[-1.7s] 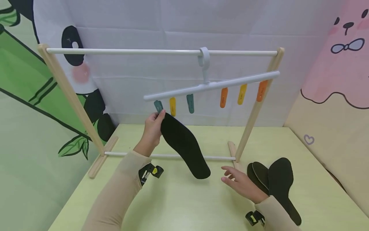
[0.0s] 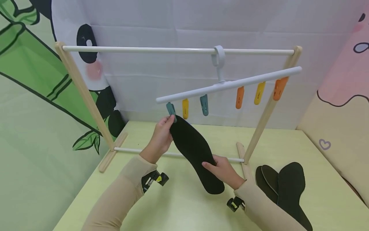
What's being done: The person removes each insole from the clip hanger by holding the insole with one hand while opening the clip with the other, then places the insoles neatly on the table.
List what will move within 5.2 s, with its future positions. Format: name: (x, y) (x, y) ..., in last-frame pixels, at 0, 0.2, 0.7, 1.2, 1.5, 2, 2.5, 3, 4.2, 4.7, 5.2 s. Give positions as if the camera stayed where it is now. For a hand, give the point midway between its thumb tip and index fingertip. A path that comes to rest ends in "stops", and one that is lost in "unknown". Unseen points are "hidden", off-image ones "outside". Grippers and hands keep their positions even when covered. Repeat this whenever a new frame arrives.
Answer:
black insole: (197, 153) (197, 154) (193, 159) (194, 162) (193, 164) (192, 164) (191, 164) (192, 164) (193, 165) (194, 166) (196, 167)
left hand: (170, 117) (171, 117) (168, 105) (169, 107) (169, 110) (168, 111) (168, 111) (170, 111) stops
right hand: (197, 163) (196, 158) (190, 160) (191, 162) (190, 163) (189, 163) (189, 163) (190, 164) (191, 164) (191, 165) (193, 166)

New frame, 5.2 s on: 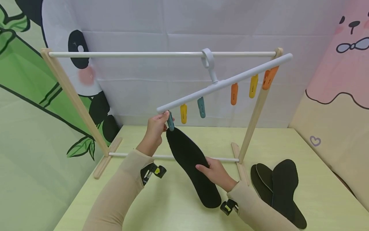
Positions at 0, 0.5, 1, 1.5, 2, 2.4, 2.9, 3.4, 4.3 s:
black insole: (193, 166) (195, 166) (196, 166) (197, 165) (199, 165) (201, 166) (202, 166) (203, 166) (217, 160)
right hand: (191, 165) (192, 165) (193, 165) (195, 165) (196, 164) (198, 166) (199, 165) (200, 164) (214, 159)

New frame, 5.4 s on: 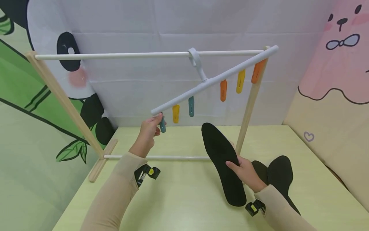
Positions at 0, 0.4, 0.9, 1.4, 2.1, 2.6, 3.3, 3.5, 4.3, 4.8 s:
black insole: (224, 162) (228, 162) (232, 164) (234, 166) (238, 168) (241, 168) (247, 170) (249, 170) (261, 169) (267, 172)
right hand: (221, 159) (225, 160) (229, 161) (231, 163) (234, 165) (238, 166) (244, 167) (245, 168) (257, 170) (263, 172)

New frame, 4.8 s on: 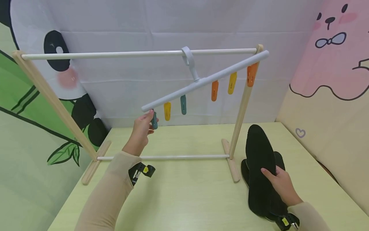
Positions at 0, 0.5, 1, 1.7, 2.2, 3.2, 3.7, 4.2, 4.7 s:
black insole: (261, 169) (270, 170) (276, 172) (285, 174) (288, 175) (291, 176) (290, 177) (288, 177) (285, 177)
right hand: (256, 169) (265, 168) (273, 170) (283, 170) (286, 170) (288, 176) (288, 176) (286, 177) (283, 176)

